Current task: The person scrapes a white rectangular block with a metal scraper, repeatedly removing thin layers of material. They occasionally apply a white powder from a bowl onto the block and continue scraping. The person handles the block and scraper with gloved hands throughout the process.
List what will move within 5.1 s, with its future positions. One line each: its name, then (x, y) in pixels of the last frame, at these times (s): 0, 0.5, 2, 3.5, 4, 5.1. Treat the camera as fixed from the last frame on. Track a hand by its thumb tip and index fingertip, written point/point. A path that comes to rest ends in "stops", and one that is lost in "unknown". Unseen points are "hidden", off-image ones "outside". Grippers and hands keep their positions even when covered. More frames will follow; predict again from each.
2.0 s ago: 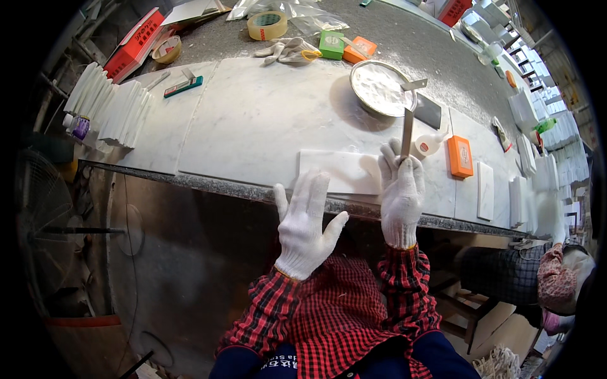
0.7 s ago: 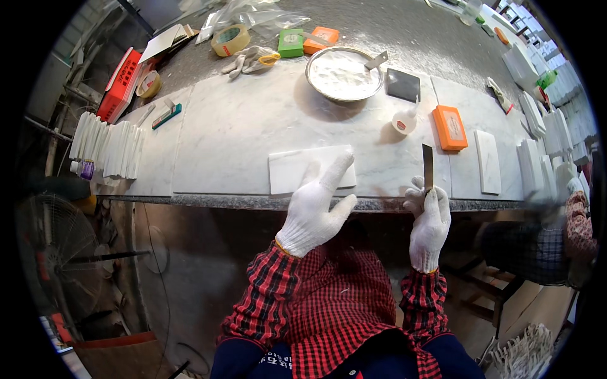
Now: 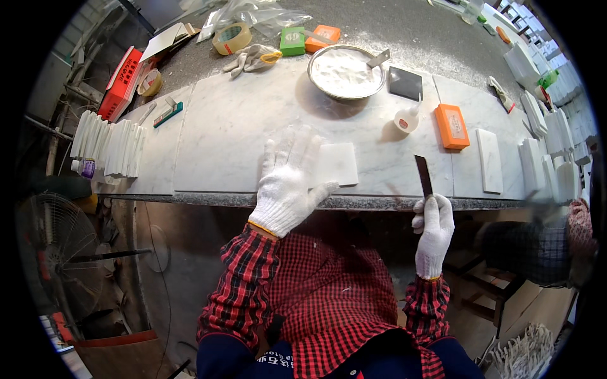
white rectangular marble tile: (327, 165) (327, 165) (330, 177) (313, 167) stops
metal scraper blade: (424, 177) (364, 150) (353, 169) (400, 175) (376, 150) (351, 129)
left hand: (335, 188)/(320, 140) (322, 192)/(312, 130) (333, 189)/(341, 150) (368, 219)/(367, 168) (351, 217)/(344, 170) (325, 141)/(318, 100)
right hand: (430, 199)/(424, 196) (386, 162)/(378, 150) (363, 176)/(359, 162) (408, 192)/(408, 182) (393, 162)/(390, 151) (364, 128)/(358, 125)

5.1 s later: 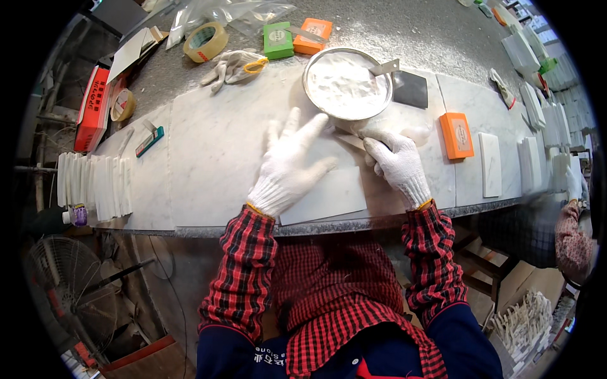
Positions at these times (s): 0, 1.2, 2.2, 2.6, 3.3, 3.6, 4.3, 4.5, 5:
metal scraper blade: (354, 142) (368, 180) (353, 181) (348, 195) (348, 194) (360, 187) (350, 186) (352, 180) (342, 186)
left hand: (328, 161)/(317, 116) (269, 174)/(265, 156) stops
right hand: (368, 142)/(361, 137) (383, 187)/(378, 177) (371, 197)/(368, 181) (364, 208)/(363, 190) (364, 214)/(365, 193) (379, 202)/(374, 182) (376, 189)/(363, 175) (376, 185)/(364, 169) (368, 190)/(355, 174)

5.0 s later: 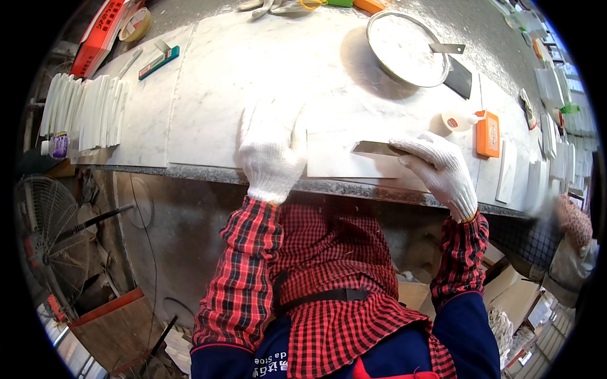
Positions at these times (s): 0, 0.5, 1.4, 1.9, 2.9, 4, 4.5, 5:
metal scraper blade: (377, 149) (374, 176) (365, 147) (365, 145) (400, 100) (382, 145) (369, 158) (376, 146)
right hand: (404, 160)/(395, 139) (399, 191)/(396, 172) (392, 166)/(384, 145) (389, 166)/(382, 148) (408, 114)/(412, 101) (397, 168)/(396, 149) (391, 178)/(386, 160) (394, 169)/(393, 150)

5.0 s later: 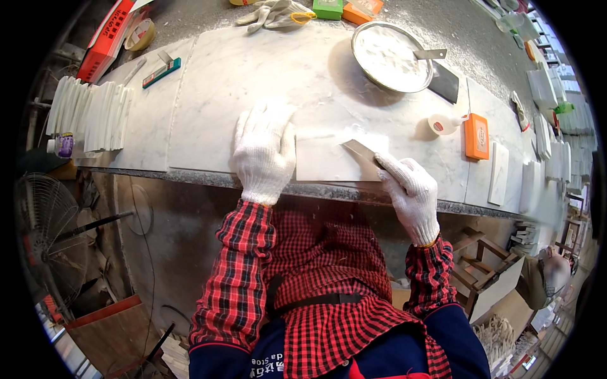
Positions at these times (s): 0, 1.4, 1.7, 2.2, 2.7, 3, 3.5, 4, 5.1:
metal scraper blade: (363, 153) (415, 159) (419, 158) (417, 148) stops
small white glue bottle: (443, 124) (427, 117) (435, 123) (303, 199) (310, 189) (306, 188) stops
left hand: (288, 124)/(293, 109) (434, 133)/(421, 92) (435, 135)/(427, 114) (298, 195)/(304, 186) (297, 181)/(309, 189) (292, 180)/(306, 184) stops
right hand: (381, 174)/(380, 156) (424, 169)/(428, 161) stops

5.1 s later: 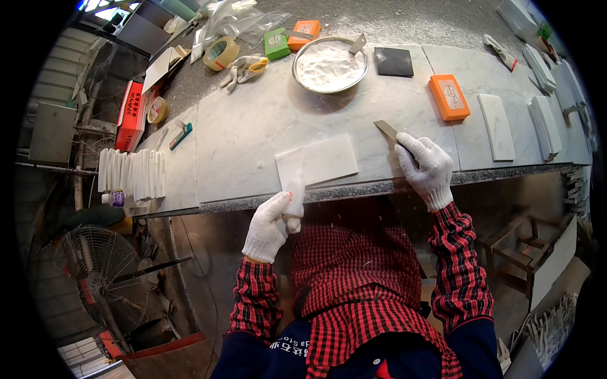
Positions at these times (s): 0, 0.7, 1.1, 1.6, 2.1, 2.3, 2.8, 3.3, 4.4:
metal scraper blade: (387, 131) (387, 130) (387, 130) (387, 130) (389, 131) (388, 131) (377, 119) (356, 109) (344, 123)
small white glue bottle: (295, 196) (300, 186) (299, 184) (299, 184) (286, 184) (238, 161) (224, 143) (216, 143) (216, 143)
left hand: (281, 191)/(300, 196) (286, 180)/(303, 184) (287, 180)/(303, 182) (287, 179)/(304, 183) (282, 187)/(286, 177) (244, 164)/(242, 154) (232, 146)/(218, 142) (241, 164)/(217, 150) (293, 177)/(277, 142)
right hand: (399, 147)/(401, 136) (400, 147)/(402, 136) (400, 147)/(402, 136) (400, 147)/(402, 136) (401, 146)/(402, 136) (402, 145)/(402, 135) (393, 128)/(391, 116) (364, 115)/(362, 106) (363, 135)/(357, 121)

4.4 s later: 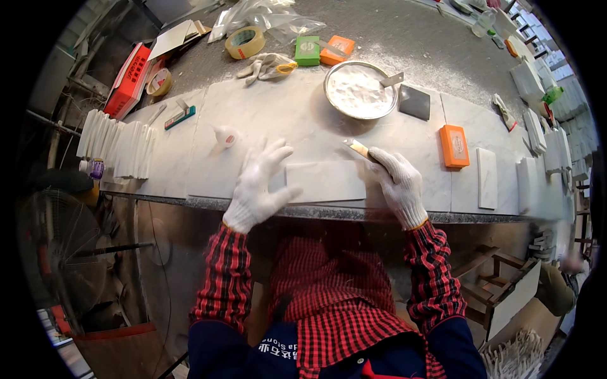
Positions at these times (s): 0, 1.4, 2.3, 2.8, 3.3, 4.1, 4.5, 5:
white rectangular marble tile: (325, 181) (335, 175) (339, 194) (341, 184) stops
metal scraper blade: (359, 149) (383, 153) (378, 164) (362, 198) (341, 229) (351, 165) (343, 176) (345, 172)
left hand: (299, 190)/(290, 151) (316, 197)/(305, 146) (320, 218)/(311, 173) (332, 212)/(312, 172) (334, 217)/(335, 223) (325, 206)/(312, 166) stops
right hand: (374, 164)/(373, 150) (385, 171)/(386, 156) (385, 185)/(385, 170) (370, 222)/(376, 205) (341, 246)/(345, 223) (360, 180)/(358, 161) (359, 191)/(352, 169) (355, 190)/(354, 172)

